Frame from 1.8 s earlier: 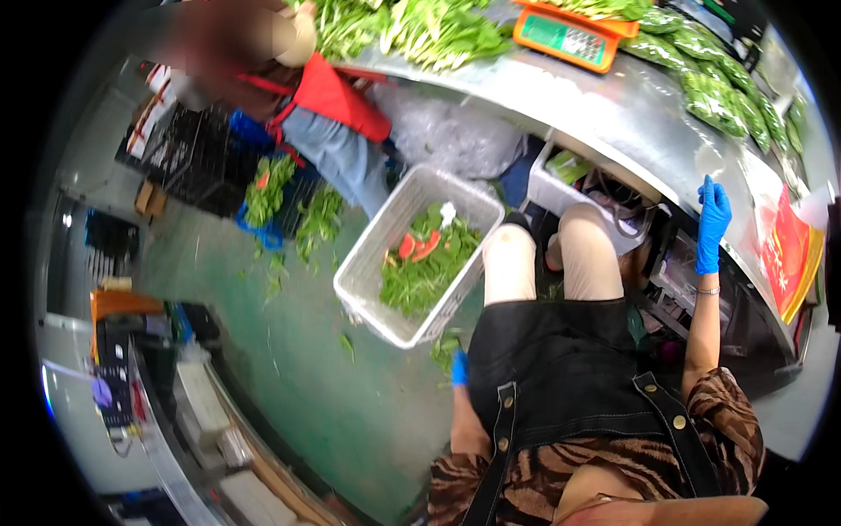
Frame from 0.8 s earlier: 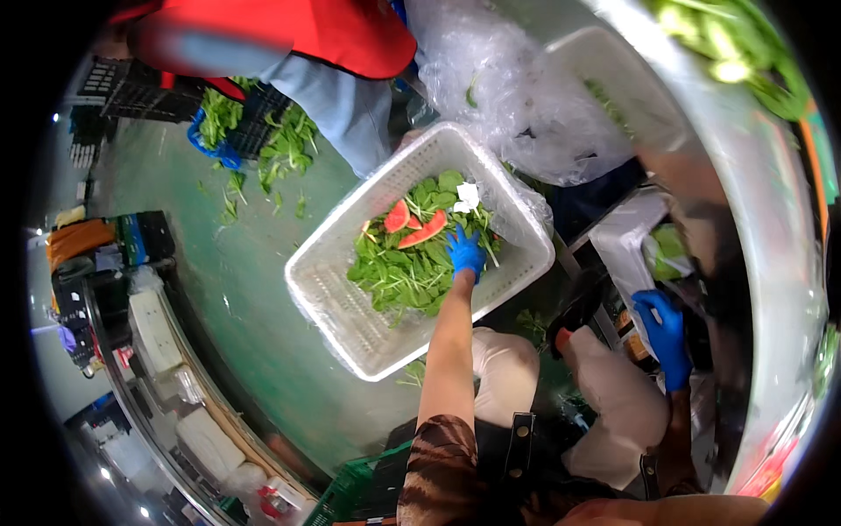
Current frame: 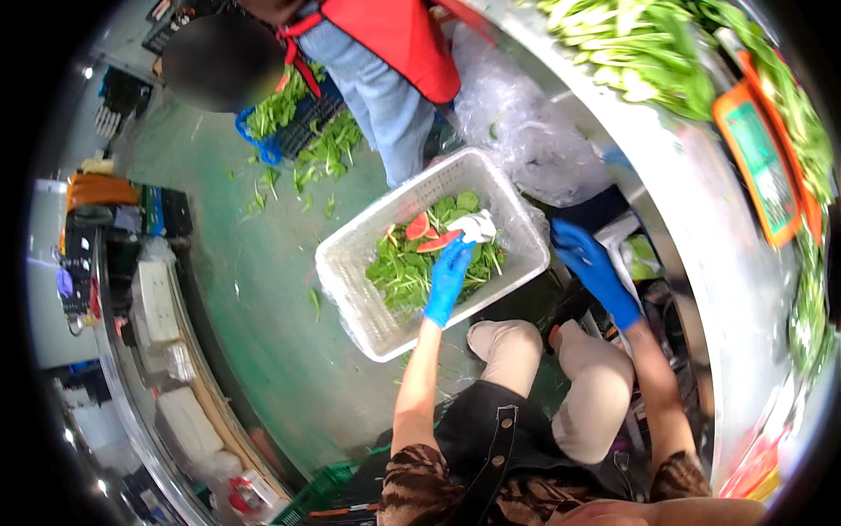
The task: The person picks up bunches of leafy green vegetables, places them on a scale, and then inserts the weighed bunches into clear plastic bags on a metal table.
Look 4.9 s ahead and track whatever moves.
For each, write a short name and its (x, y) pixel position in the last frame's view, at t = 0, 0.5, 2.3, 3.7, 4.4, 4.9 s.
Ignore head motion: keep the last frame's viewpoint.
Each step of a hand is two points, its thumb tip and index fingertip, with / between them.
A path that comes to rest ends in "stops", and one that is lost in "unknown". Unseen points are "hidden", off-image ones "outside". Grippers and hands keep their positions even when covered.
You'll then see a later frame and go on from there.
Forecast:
crumpled white tissue: (474, 226) (472, 294) hidden hidden (568, 251) (576, 262)
left hand: (470, 254)/(470, 242) (434, 296)/(458, 258) (532, 287)/(524, 245) (535, 249)/(540, 224) (568, 248)/(567, 209) (550, 239)/(549, 207)
right hand: (562, 254)/(560, 227) (466, 286)/(454, 256) (527, 275)/(526, 229) (536, 244)/(508, 226) (557, 248)/(542, 218) (546, 251)/(539, 222)

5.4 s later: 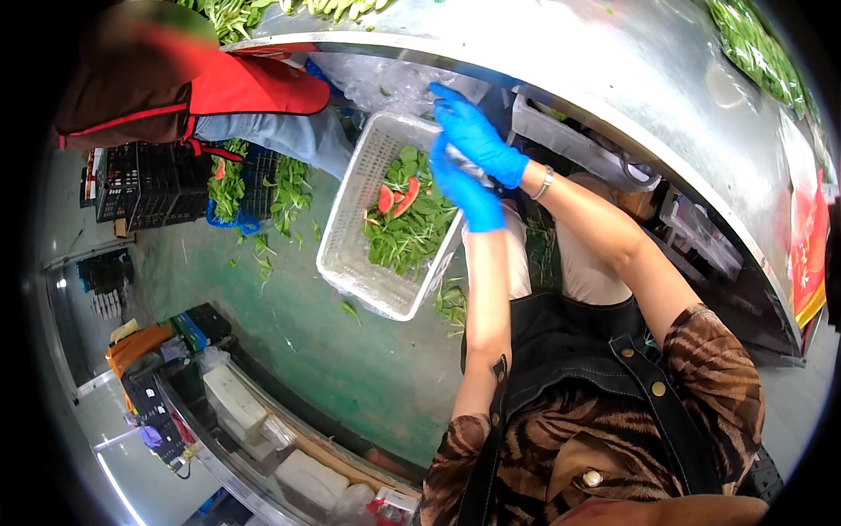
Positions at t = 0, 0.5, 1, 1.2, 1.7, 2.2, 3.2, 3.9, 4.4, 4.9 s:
left hand: (455, 147)/(459, 130) (398, 151)/(401, 143) (393, 146)/(423, 119) (384, 149)/(413, 115) (377, 160)/(394, 139) (386, 67)/(334, 49) (397, 36)/(336, 27) (460, 1)/outside stops
right hand: (437, 114)/(431, 91) (462, 99)/(456, 86) (429, 151)/(413, 133) (418, 138)/(406, 116) (406, 128)/(396, 135) (406, 132)/(390, 126) (408, 127)/(386, 138) (407, 184)/(397, 169) (415, 203)/(404, 183) (418, 200)/(407, 184)

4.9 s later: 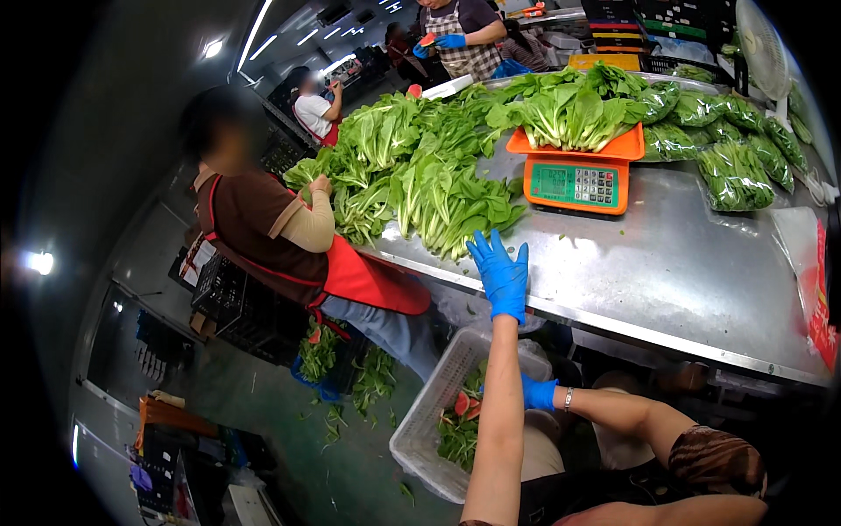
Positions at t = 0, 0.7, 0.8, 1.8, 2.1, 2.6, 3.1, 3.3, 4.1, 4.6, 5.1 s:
right hand: (492, 401)/(485, 389) (487, 395)/(480, 380) (486, 396)/(479, 380) (488, 405)/(478, 387) (489, 399)/(483, 381) (486, 399)/(479, 382) (488, 399)/(480, 385) (488, 400)/(480, 388) (487, 403)/(479, 389) (494, 385)/(490, 373) (770, 322)/(766, 317)

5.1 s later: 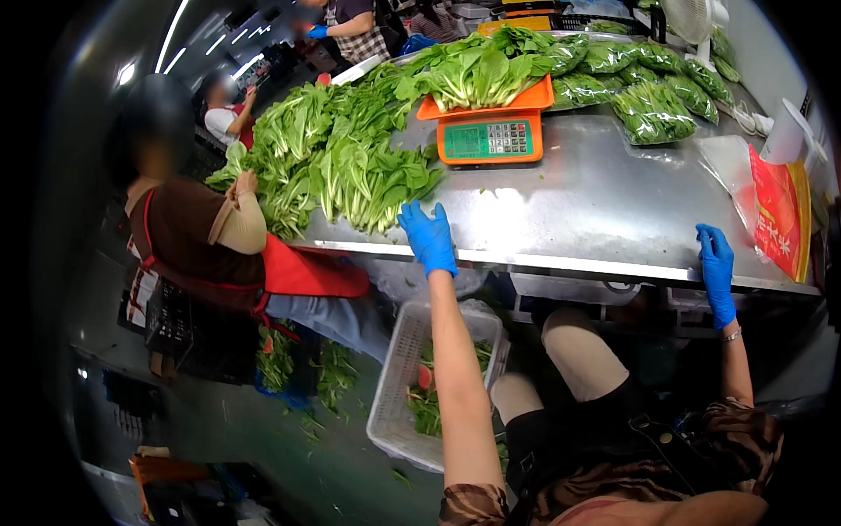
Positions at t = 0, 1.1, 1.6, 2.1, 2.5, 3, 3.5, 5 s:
single leafy green stalk: hidden hidden hidden (331, 183) (325, 184) (394, 60) hidden hidden
left hand: (439, 206)/(414, 202) (443, 236)/(425, 226) (430, 234)/(427, 226) (362, 208)/(349, 210) (345, 212)/(344, 212) (409, 91)/(404, 89) (435, 125)/(427, 123) (446, 93)/(410, 110)
right hand: (703, 237)/(698, 234) (685, 265)/(684, 275) (673, 265)/(671, 277) (673, 260)/(672, 276) (674, 260)/(675, 275) (678, 261)/(680, 275) (688, 246)/(688, 250) (514, 101)/(537, 107)

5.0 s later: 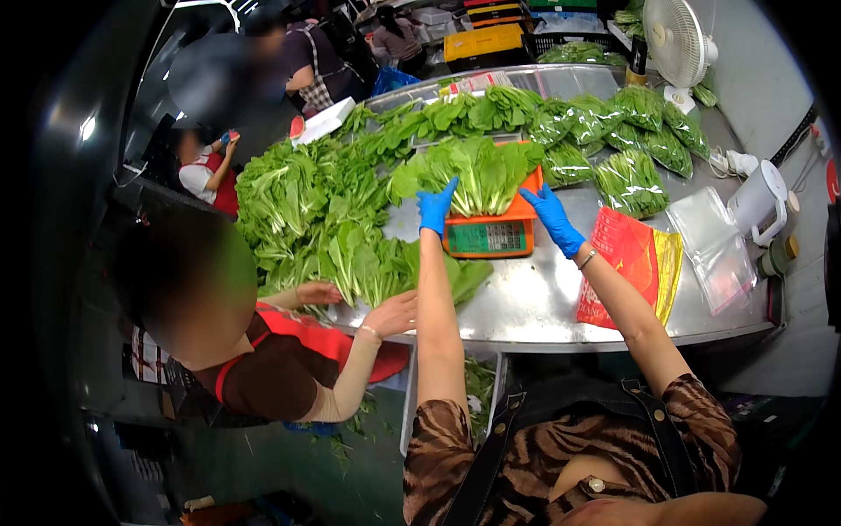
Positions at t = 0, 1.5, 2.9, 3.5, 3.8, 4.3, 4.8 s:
bunch of leafy greens: (476, 176) (614, 223) (606, 261) (606, 256) (602, 250) stops
red and yellow woven wrapping sheet: (628, 270) (628, 270) (628, 270) (609, 270) (604, 264) (606, 270) (608, 273)
left hand: (455, 178)/(418, 185) (616, 269)/(589, 240) (601, 301)/(576, 260) (602, 301)/(574, 261) (588, 292)/(582, 251) (582, 278)/(585, 269) (558, 257)/(548, 253)
right hand: (520, 192)/(537, 184) (609, 278)/(634, 254) (609, 302)/(602, 291) (632, 322)/(623, 305) (619, 291)/(608, 288) (586, 280)/(572, 261) (586, 283)/(578, 267)

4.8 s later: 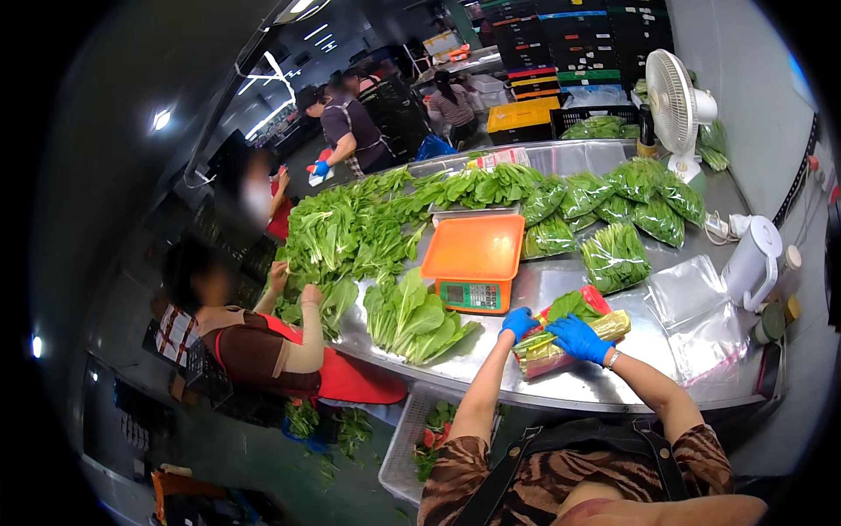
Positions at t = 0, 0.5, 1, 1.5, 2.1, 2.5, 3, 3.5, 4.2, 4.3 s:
bunch of leafy greens: (568, 316) (583, 327) (592, 333) (568, 354) (672, 360) (723, 416) (733, 404) (728, 398) (653, 382) (634, 391)
red and yellow woven wrapping sheet: (572, 337) (577, 342) (571, 338) (543, 340) (745, 338) (768, 382) (785, 367) (760, 371) (690, 344) (686, 342)
clear plastic bag: hidden hidden hidden hidden (725, 345) (712, 345) (717, 348) (715, 324) (590, 324) (585, 321)
left hand: (537, 320)/(531, 317) (553, 346)/(548, 336) (551, 357)/(553, 344) (548, 359)/(525, 349) (647, 337)/(647, 311) (695, 347)/(693, 342) (694, 342)/(692, 341) (641, 330)/(652, 323) (517, 311)/(520, 307) (510, 310)/(511, 307)
right hand: (553, 345)/(548, 330) (557, 345)/(557, 337) (551, 370)/(544, 328) (550, 330)/(562, 309) (689, 340)/(692, 322) (747, 404)/(745, 396) (754, 393)/(747, 385) (749, 387)/(745, 379) (649, 363)/(647, 339) (628, 373)/(625, 346)

